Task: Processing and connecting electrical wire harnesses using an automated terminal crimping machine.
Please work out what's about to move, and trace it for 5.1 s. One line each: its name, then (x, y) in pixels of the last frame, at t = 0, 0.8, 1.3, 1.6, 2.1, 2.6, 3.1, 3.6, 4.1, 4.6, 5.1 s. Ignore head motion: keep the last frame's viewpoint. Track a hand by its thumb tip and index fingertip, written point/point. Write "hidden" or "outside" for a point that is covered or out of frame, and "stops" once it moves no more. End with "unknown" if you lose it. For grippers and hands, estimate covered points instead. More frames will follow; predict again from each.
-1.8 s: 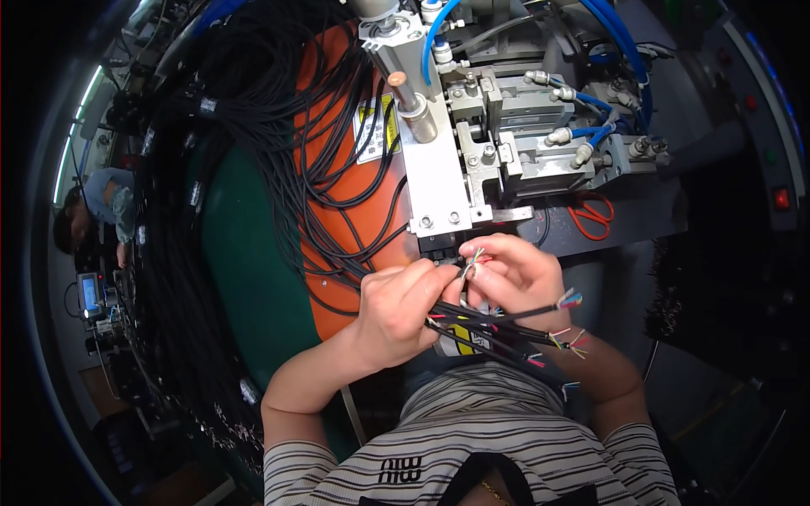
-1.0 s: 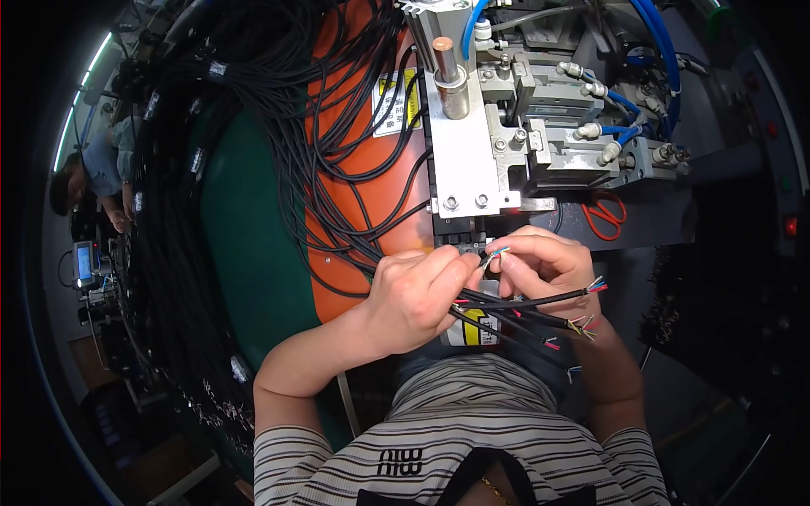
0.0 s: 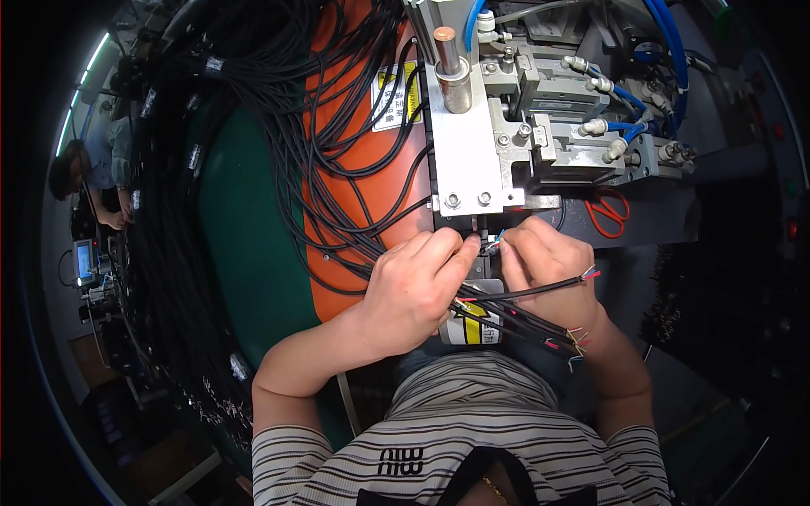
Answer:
bunch of black cables with colored wire ends: (481, 304) (489, 306) (484, 296) (450, 289) (436, 300) (457, 306) (451, 293) (479, 301) (477, 298) (481, 298) (467, 296)
left hand: (458, 288)/(478, 238) (463, 283)/(494, 241) (453, 275)/(480, 239) (412, 267)/(438, 236) (427, 288)/(424, 261) (466, 279)/(467, 258) (455, 273)/(454, 250) (465, 284)/(474, 260) (468, 282)/(474, 260) (473, 284)/(481, 254) (461, 284)/(478, 253)
right hand: (509, 246)/(509, 241) (506, 243)/(504, 232) (506, 235)/(507, 232) (509, 232)/(509, 231) (493, 283)/(482, 250) (512, 254)/(505, 236) (492, 263)/(485, 242) (512, 238)/(498, 236) (509, 249)/(503, 242) (501, 256)/(497, 249) (509, 257)/(484, 243)

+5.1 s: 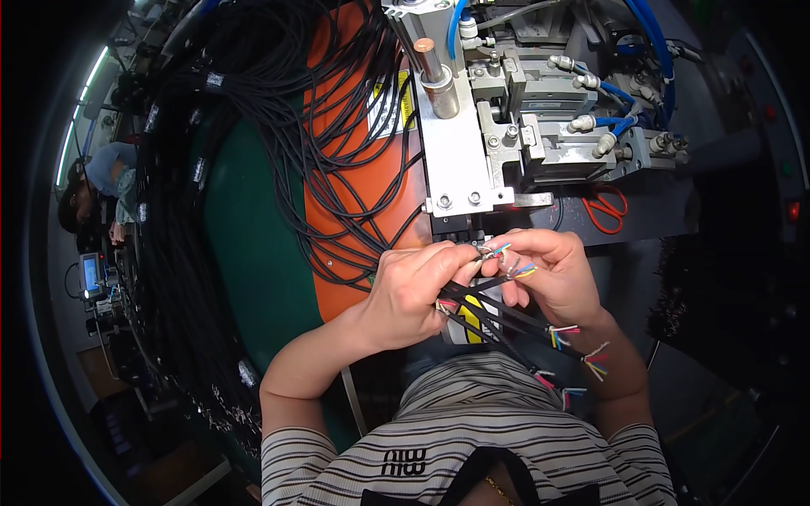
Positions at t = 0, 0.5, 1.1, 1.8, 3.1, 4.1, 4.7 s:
bunch of black cables with colored wire ends: (466, 296) (480, 303) (491, 301) (490, 297) (459, 294) stops
left hand: (460, 286)/(474, 254) (467, 285)/(468, 262) (458, 287)/(486, 246) (461, 279)/(489, 238) (447, 296)/(463, 257) (454, 285)/(466, 253) (464, 285)/(465, 263)
right hand: (505, 257)/(481, 244) (500, 255)/(505, 256) (502, 248)/(503, 244) (505, 238)/(506, 236) (510, 260)/(492, 245) (496, 266)/(479, 252) (492, 266)/(486, 248)

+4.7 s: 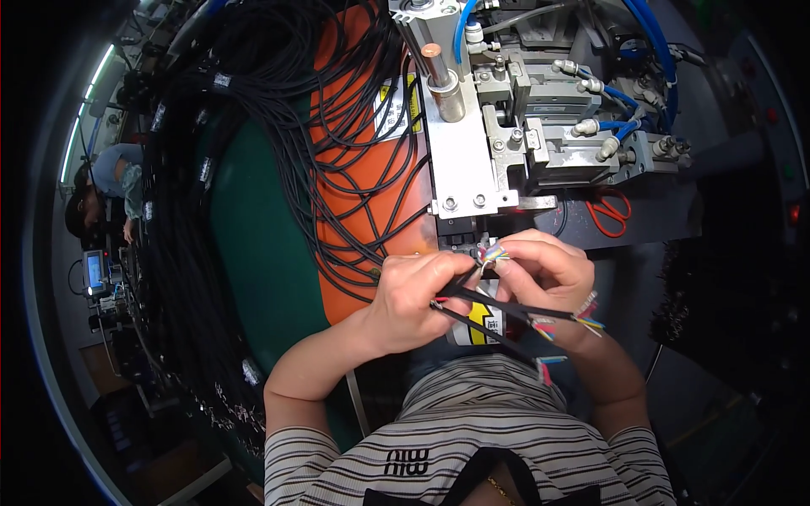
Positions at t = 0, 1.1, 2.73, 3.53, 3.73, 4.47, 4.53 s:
bunch of black cables with colored wire ends: (466, 295) (492, 299) (494, 302) (446, 283) (450, 286) (464, 280) (459, 276)
left hand: (469, 286)/(469, 264) (463, 282)/(485, 240) unknown
right hand: (497, 267)/(491, 249) (510, 245)/(511, 242) (506, 240)/(508, 232) (512, 272)/(507, 254) (506, 279)/(496, 261) (498, 263)/(500, 236) (500, 258)/(504, 232)

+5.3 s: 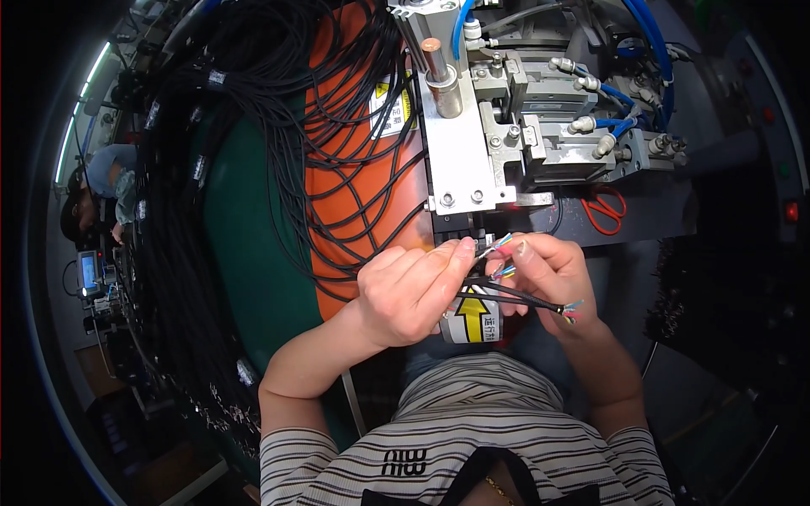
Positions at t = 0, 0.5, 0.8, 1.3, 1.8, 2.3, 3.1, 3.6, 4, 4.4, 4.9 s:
bunch of black cables with colored wire ends: (473, 285) (464, 279) (481, 300) (484, 298) (478, 292) (483, 291) (492, 290) (493, 288) (491, 289) (484, 285) (483, 286)
left hand: (460, 280)/(465, 247) (466, 275)/(472, 246) (470, 289)/(475, 262) (467, 292)/(480, 255) (451, 290)/(475, 240) (454, 287)/(481, 238) stops
right hand: (511, 255)/(492, 245) (503, 250)/(491, 240) (505, 254)/(498, 249) (502, 258)/(506, 255) (502, 247)/(507, 243) (504, 242)/(507, 238) (505, 242)/(506, 233) (505, 241)/(504, 237) (505, 239)/(506, 231) (499, 248)/(497, 232) (496, 254)/(497, 234)

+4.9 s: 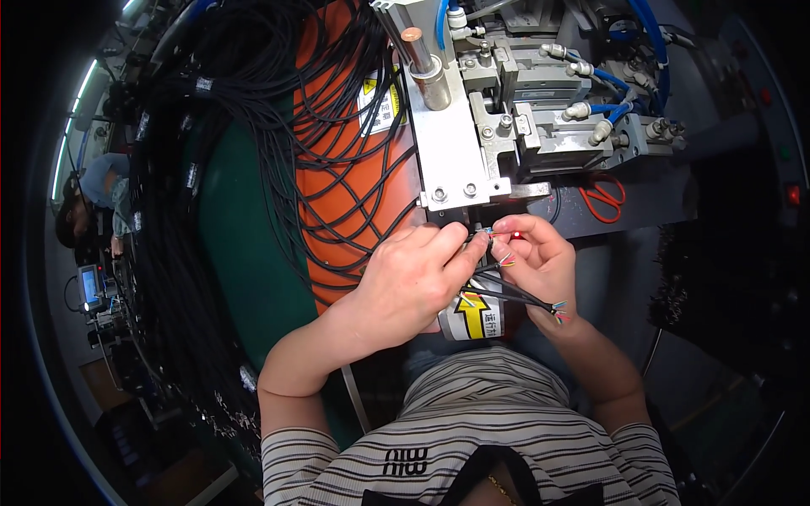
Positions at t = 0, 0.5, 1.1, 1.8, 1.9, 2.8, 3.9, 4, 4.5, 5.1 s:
bunch of black cables with colored wire ends: (481, 281) (479, 282) (440, 277) (420, 281) (420, 286) (474, 289) (478, 288) (476, 280) (479, 275) (483, 278)
left hand: (449, 284)/(478, 237) (449, 285)/(478, 238) (419, 267)/(433, 236) (433, 279)/(437, 259) (438, 278)/(440, 258) (460, 287)/(474, 249) (466, 286)/(475, 255) (462, 281)/(474, 243) (452, 283)/(477, 234) (457, 278)/(482, 237)
right hand: (493, 247)/(494, 227) (493, 244)/(496, 226) (507, 248)/(510, 227) (499, 265)/(494, 230) (497, 260)/(490, 227) (499, 249)/(487, 236) (500, 248)/(504, 244) (504, 242)/(507, 239) (501, 238)/(502, 234) (504, 237)/(503, 229)

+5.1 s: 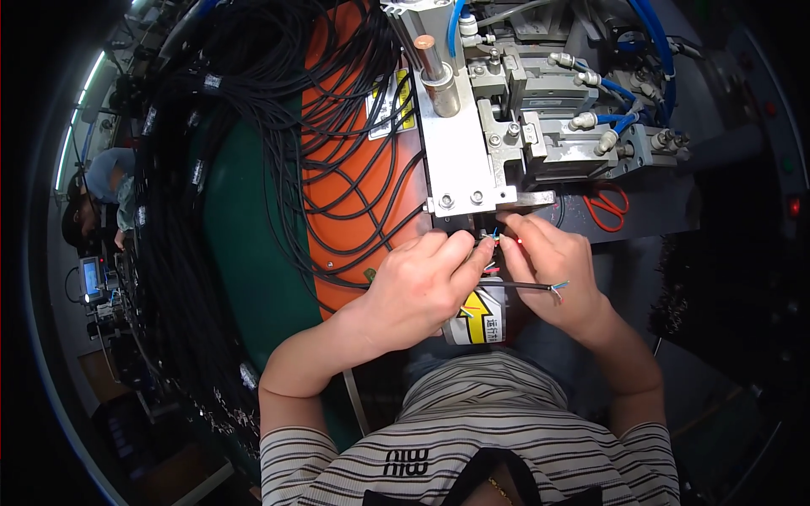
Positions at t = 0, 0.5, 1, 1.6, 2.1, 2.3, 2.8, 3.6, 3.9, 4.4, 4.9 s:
bunch of black cables with colored wire ends: (486, 282) (487, 275) (435, 261) (446, 275) (457, 267) (470, 271) (490, 282) (476, 290) (486, 285) (484, 278) (490, 285)
left hand: (460, 281)/(486, 241) (457, 273)/(482, 234) (415, 268)/(430, 239) (451, 278)/(460, 253) (466, 267)/(474, 247) (470, 266)/(477, 245) (471, 283)/(484, 253) (479, 269)/(480, 256) (468, 279)/(482, 248) (458, 283)/(481, 237) (461, 281)/(489, 240)
right hand: (508, 241)/(507, 233) (503, 233)/(507, 229) (485, 266)/(483, 234) (493, 258)/(489, 245) (500, 250)/(486, 238) (505, 244)/(493, 231) (500, 251)/(490, 241) (506, 249)/(490, 239) (505, 247)/(509, 244) (505, 241)/(506, 238) (508, 236)/(511, 231)

